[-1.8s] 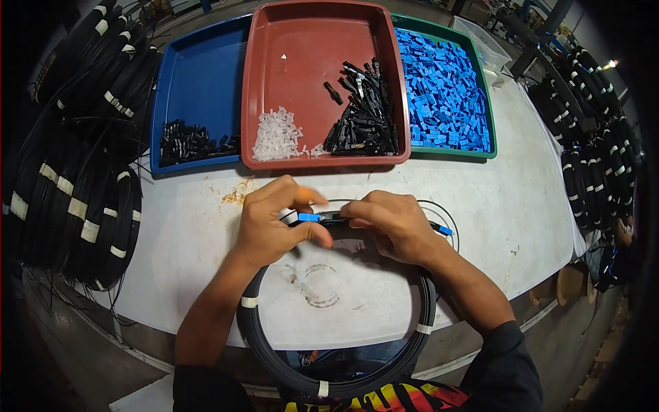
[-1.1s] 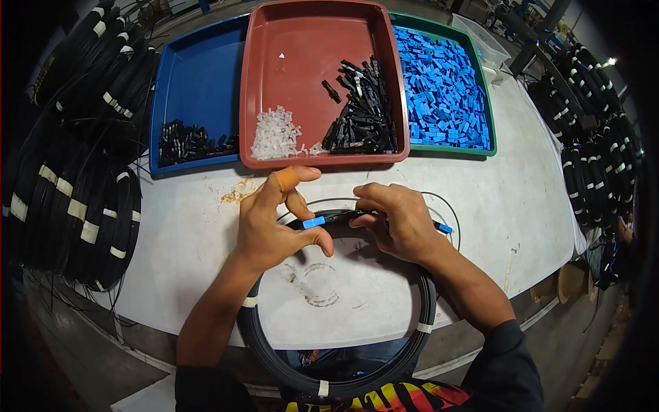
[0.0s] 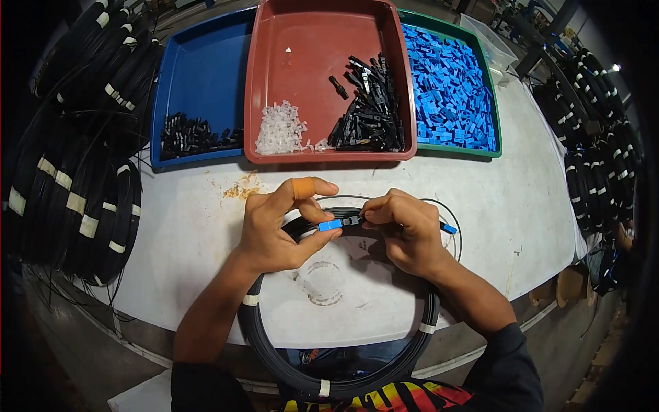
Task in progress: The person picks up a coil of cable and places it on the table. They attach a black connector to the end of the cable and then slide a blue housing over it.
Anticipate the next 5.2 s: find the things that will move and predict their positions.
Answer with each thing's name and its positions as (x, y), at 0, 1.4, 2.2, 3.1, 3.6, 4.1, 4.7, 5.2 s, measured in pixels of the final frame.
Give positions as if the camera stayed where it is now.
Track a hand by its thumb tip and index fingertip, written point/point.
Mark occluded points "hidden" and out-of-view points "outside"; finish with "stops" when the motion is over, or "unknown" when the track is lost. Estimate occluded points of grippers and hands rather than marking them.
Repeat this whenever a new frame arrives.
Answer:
left hand: (333, 231)/(327, 190) (338, 228)/(331, 189) (344, 230)/(341, 217) (345, 239)/(339, 236) (343, 237)/(337, 234) stops
right hand: (381, 232)/(375, 219) (378, 229)/(371, 214) (370, 231)/(363, 216) (361, 237)/(362, 227) (371, 234)/(359, 223) (366, 234)/(361, 225) (371, 236)/(366, 232) (365, 239)/(364, 233)

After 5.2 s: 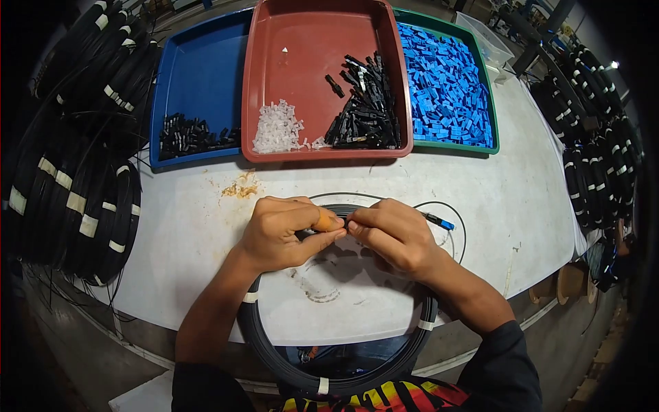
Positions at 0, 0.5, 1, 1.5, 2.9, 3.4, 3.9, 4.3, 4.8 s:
right hand: (362, 235)/(360, 229) (352, 235)/(358, 233) (358, 231)/(367, 232) (358, 238)/(362, 233) (368, 231)/(367, 231) (371, 226)/(367, 228) (364, 237)/(366, 235) stops

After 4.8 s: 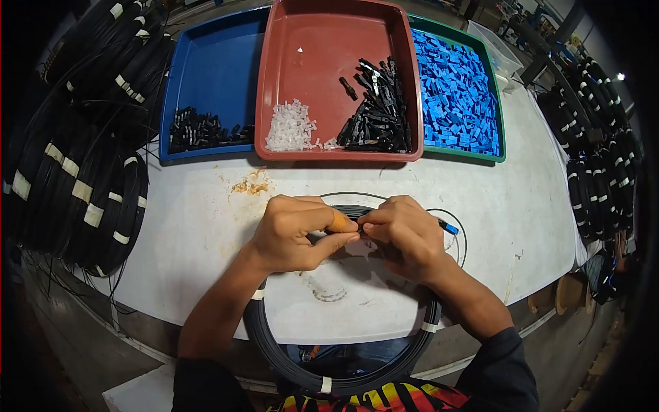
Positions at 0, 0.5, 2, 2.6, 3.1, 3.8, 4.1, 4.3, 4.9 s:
left hand: (350, 237)/(344, 232) (347, 234)/(344, 229) (352, 237)/(349, 229) (353, 228)/(350, 220) (351, 231)/(350, 230) stops

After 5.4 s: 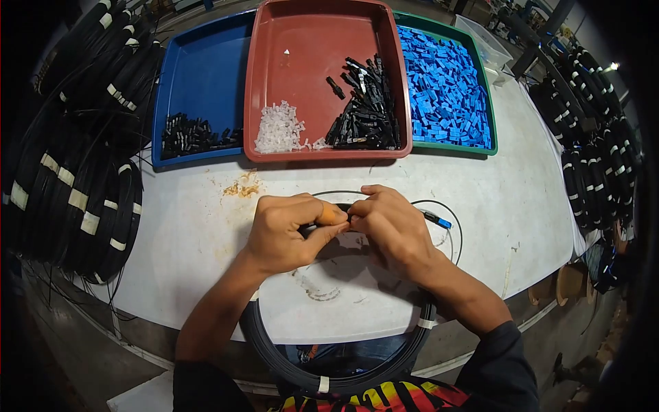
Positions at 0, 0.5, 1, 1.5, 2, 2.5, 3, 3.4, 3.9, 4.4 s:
coil of black cable: (338, 299) (336, 299) (334, 299) (337, 301) (336, 300) (340, 303) (338, 301) (304, 309) (373, 328) (362, 311)
blue connector housing: hidden (320, 218) (323, 219) (326, 220) (328, 218) (331, 206) (341, 199) (403, 161) (334, 148) (321, 155)
black cable connector: (349, 218) (348, 214) (351, 217) (352, 218) (353, 216) (355, 206) (358, 201) (408, 181) (357, 159) (341, 162)
left hand: (342, 227)/(337, 219) (341, 226)/(338, 217) (335, 226)/(340, 222) (344, 227)/(310, 138) (349, 228)/(315, 137) (279, 233)/(231, 142) (300, 389)/(254, 347) outside/(189, 362) (346, 411)/outside (359, 395)/(373, 403)
right hand: (362, 227)/(364, 226) (365, 226)/(363, 223) (371, 233)/(360, 223) (359, 219)/(390, 167) (359, 217)/(390, 157) (354, 226)/(356, 194) (356, 225)/(356, 202) (374, 199)/(392, 179) (393, 246)/(408, 204) (454, 239)/(428, 219)

